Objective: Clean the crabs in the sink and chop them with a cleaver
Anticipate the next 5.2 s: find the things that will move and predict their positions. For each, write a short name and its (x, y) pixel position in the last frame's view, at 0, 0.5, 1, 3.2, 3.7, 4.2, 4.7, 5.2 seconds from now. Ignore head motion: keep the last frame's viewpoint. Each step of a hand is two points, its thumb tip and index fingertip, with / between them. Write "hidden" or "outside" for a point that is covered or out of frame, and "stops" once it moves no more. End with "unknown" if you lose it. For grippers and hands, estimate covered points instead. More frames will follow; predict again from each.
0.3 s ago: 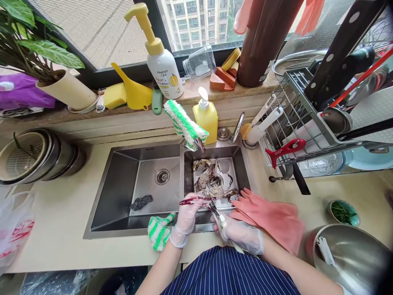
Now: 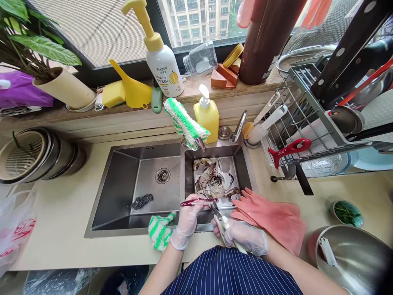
white-handled kitchen scissors: (222, 220) (222, 222) (224, 223) hidden (224, 207) (229, 208) (224, 197) (224, 197)
red and white crab leg: (194, 202) (198, 203) (198, 209) (199, 192) (200, 192) (205, 193) (201, 193) (200, 196)
left hand: (204, 200)/(202, 199) (206, 202)/(205, 201) (207, 207)/(207, 205) (207, 193)/(206, 191) (207, 193)/(207, 191) (198, 182)/(198, 181) (205, 186)/(207, 185) (209, 188)/(209, 188)

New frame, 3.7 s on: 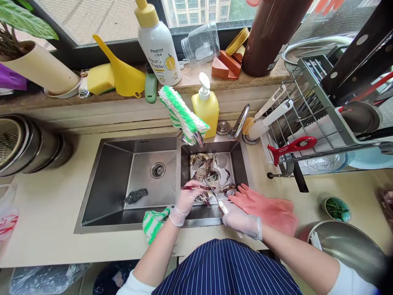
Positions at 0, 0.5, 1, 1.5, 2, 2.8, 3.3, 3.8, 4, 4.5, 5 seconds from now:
white-handled kitchen scissors: (220, 203) (225, 204) (220, 193) (220, 193) (231, 202) (231, 216) (231, 217) (227, 221) (225, 222) (224, 222) (222, 222)
left hand: (205, 189)/(204, 187) (195, 178)/(195, 177) (203, 182)/(204, 182) (207, 184)/(207, 184) (197, 182)/(198, 181) (201, 183)/(205, 183) (201, 184)/(205, 184) (202, 186)/(206, 187) (203, 187)/(207, 189) (207, 187)/(208, 188) (204, 189)/(207, 185)
right hand: (226, 224)/(219, 213) (228, 219)/(224, 214) (224, 203)/(227, 195) (223, 202)/(226, 192) (227, 215)/(225, 211) (230, 233)/(233, 233) (230, 234)/(234, 231) (224, 240)/(232, 240) (221, 240)/(230, 240) (218, 237)/(226, 237) (215, 236)/(225, 237)

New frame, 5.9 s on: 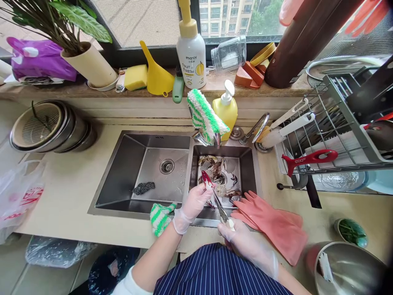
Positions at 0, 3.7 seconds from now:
red and white crab leg: (208, 183) (212, 209)
left hand: (215, 188)/(216, 187) (219, 206)/(219, 218)
right hand: (215, 223)/(226, 232) (223, 237)/(221, 227)

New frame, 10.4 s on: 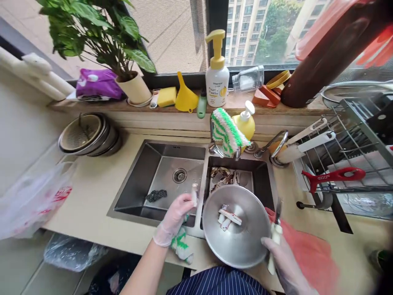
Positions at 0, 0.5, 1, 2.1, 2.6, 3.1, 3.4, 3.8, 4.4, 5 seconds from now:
white-handled kitchen scissors: hidden (187, 182) hidden (260, 250) (246, 236) (249, 240) (245, 239) (249, 239) (254, 238) (256, 249)
red and white crab leg: (195, 195) (154, 209) (165, 199) (227, 210) (226, 210) (225, 210) (228, 213) (229, 213) (224, 202) (225, 206)
left hand: (195, 203)/(195, 203) (159, 212)/(161, 206) (165, 199)/(170, 195) (232, 209)/(229, 206) (232, 209)/(229, 210) (232, 209)/(229, 210) (235, 211)/(232, 213) (237, 210)/(231, 213) (227, 200)/(224, 203) (229, 206)/(229, 206)

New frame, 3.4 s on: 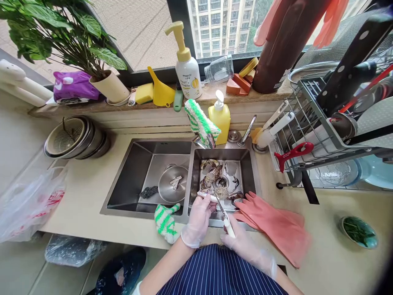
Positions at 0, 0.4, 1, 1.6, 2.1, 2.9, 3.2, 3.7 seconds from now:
white-handled kitchen scissors: (226, 219) (229, 218) (233, 217) (233, 225) (234, 227) (230, 227) (228, 225) (226, 226)
red and white crab leg: (208, 197) (209, 196) (206, 188) (206, 192) (207, 195) (207, 194) (207, 192) (207, 197)
left hand: (213, 194)/(212, 197) (215, 193)/(212, 197) (208, 186)/(207, 189) (208, 191)/(210, 191) (209, 193)/(212, 194) (212, 194)/(213, 194) (214, 194)/(214, 197) (209, 192)/(210, 195)

